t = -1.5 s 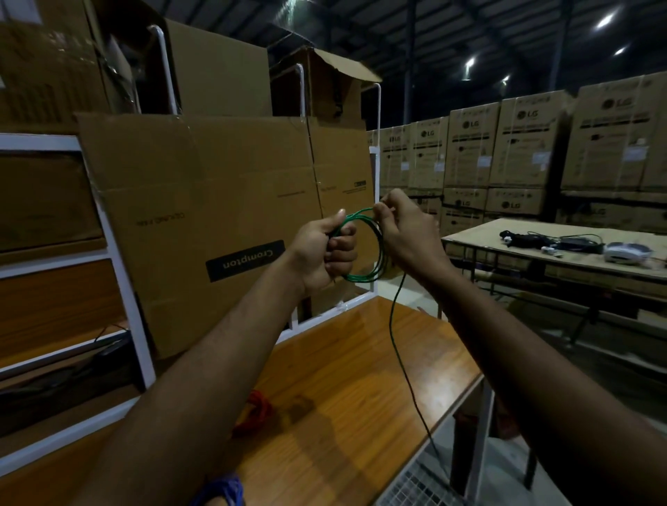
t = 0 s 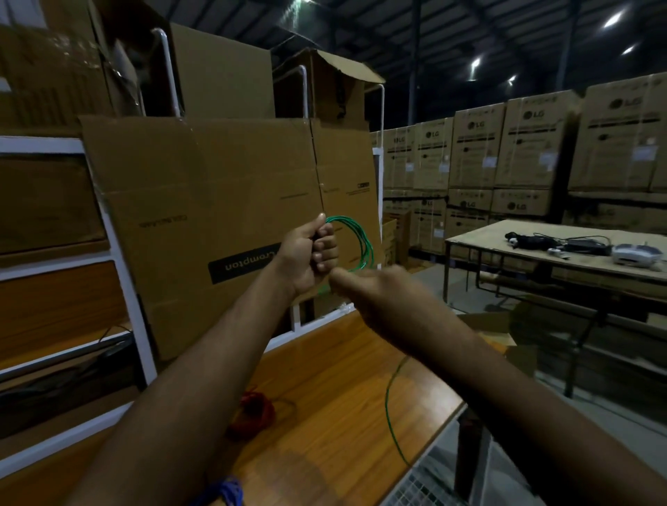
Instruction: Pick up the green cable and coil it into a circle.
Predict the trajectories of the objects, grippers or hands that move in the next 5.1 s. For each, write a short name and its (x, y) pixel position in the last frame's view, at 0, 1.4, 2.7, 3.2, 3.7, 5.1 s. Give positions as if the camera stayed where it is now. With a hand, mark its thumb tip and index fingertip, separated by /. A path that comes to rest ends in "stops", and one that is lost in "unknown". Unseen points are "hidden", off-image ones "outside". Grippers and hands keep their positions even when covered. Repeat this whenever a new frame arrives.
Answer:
green cable: (347, 244) (335, 239) (331, 235) (337, 239) (350, 260) (338, 242)
left hand: (324, 218)/(323, 236) (309, 214)/(308, 229) (306, 205)/(296, 224) (313, 209)/(311, 227) (333, 221)/(330, 240) (313, 213)/(309, 231)
right hand: (343, 297)/(325, 274) (369, 300)/(366, 304) (403, 276)/(385, 279) (341, 282)/(321, 273) (344, 214)/(361, 212) (369, 289)/(352, 274)

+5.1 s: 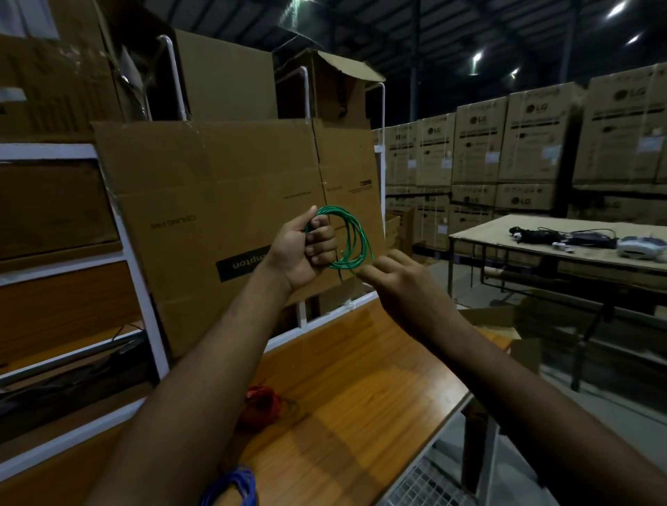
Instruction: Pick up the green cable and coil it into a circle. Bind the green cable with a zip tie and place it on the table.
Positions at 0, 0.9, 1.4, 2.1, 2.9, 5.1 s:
green cable: (342, 238) (345, 232) (358, 270) (366, 306) (379, 352) outside
left hand: (318, 211)/(315, 228) (320, 216)/(331, 231) (338, 222)/(348, 245) (360, 258)/(367, 265) (370, 302)/(381, 328) outside
right hand: (373, 283)/(357, 268) (332, 250)/(362, 243) (339, 236)/(346, 229) (373, 278)/(377, 273) (386, 322)/(395, 324) (53, 494)/(52, 493)

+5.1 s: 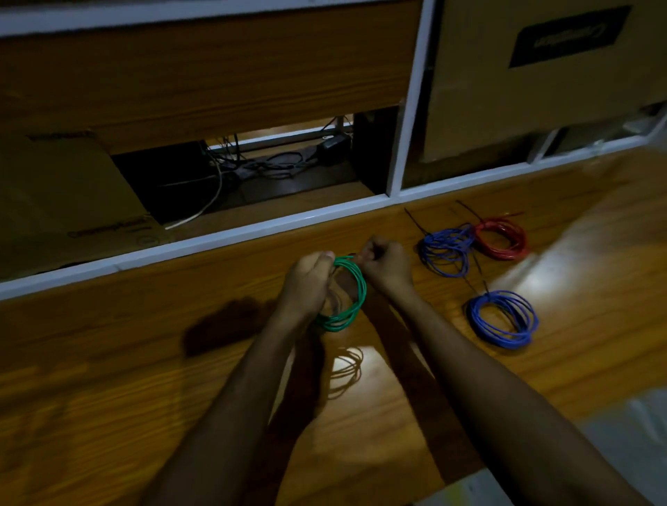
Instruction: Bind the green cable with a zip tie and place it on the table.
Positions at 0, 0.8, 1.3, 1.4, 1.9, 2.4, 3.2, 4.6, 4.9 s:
green cable: (342, 293) outside outside outside outside outside outside outside outside
black zip tie: (360, 254) outside outside outside outside outside outside outside outside
left hand: (328, 248)/(340, 268) outside outside outside outside outside outside outside outside
right hand: (356, 260)/(359, 260) outside outside outside outside outside outside outside outside

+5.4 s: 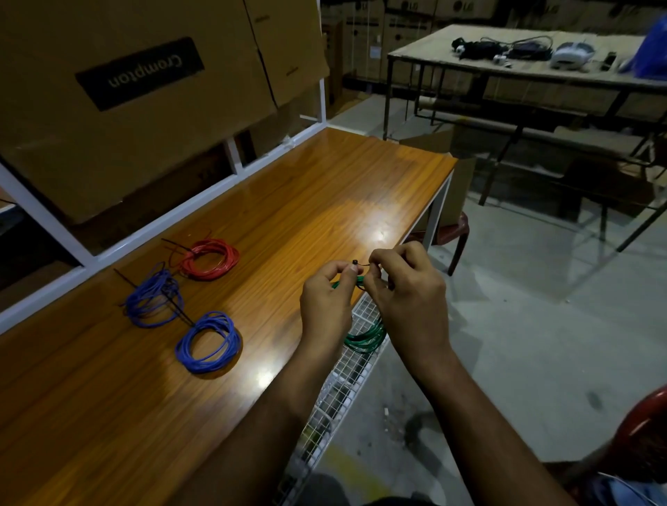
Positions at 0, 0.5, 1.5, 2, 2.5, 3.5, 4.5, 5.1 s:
green cable: (362, 316) (361, 317) (363, 323) (362, 323) (359, 321) (359, 324) (343, 318) (349, 302)
black zip tie: (365, 266) (365, 263) (364, 273) (363, 282) (361, 283) (367, 277) (339, 242) (332, 231)
left hand: (354, 260)/(365, 267) (352, 263)/(363, 269) (353, 271)/(363, 280) (355, 269)/(365, 277) (351, 269)/(362, 275) (361, 275)/(372, 275) (326, 273)/(343, 281) (318, 254)/(335, 263)
right hand: (370, 265)/(375, 263) (371, 263)/(376, 261) (372, 269)/(375, 269) (370, 272)/(369, 269) (373, 270)/(363, 267) (364, 263)/(361, 270) (343, 204)/(340, 203) (354, 272)/(343, 283)

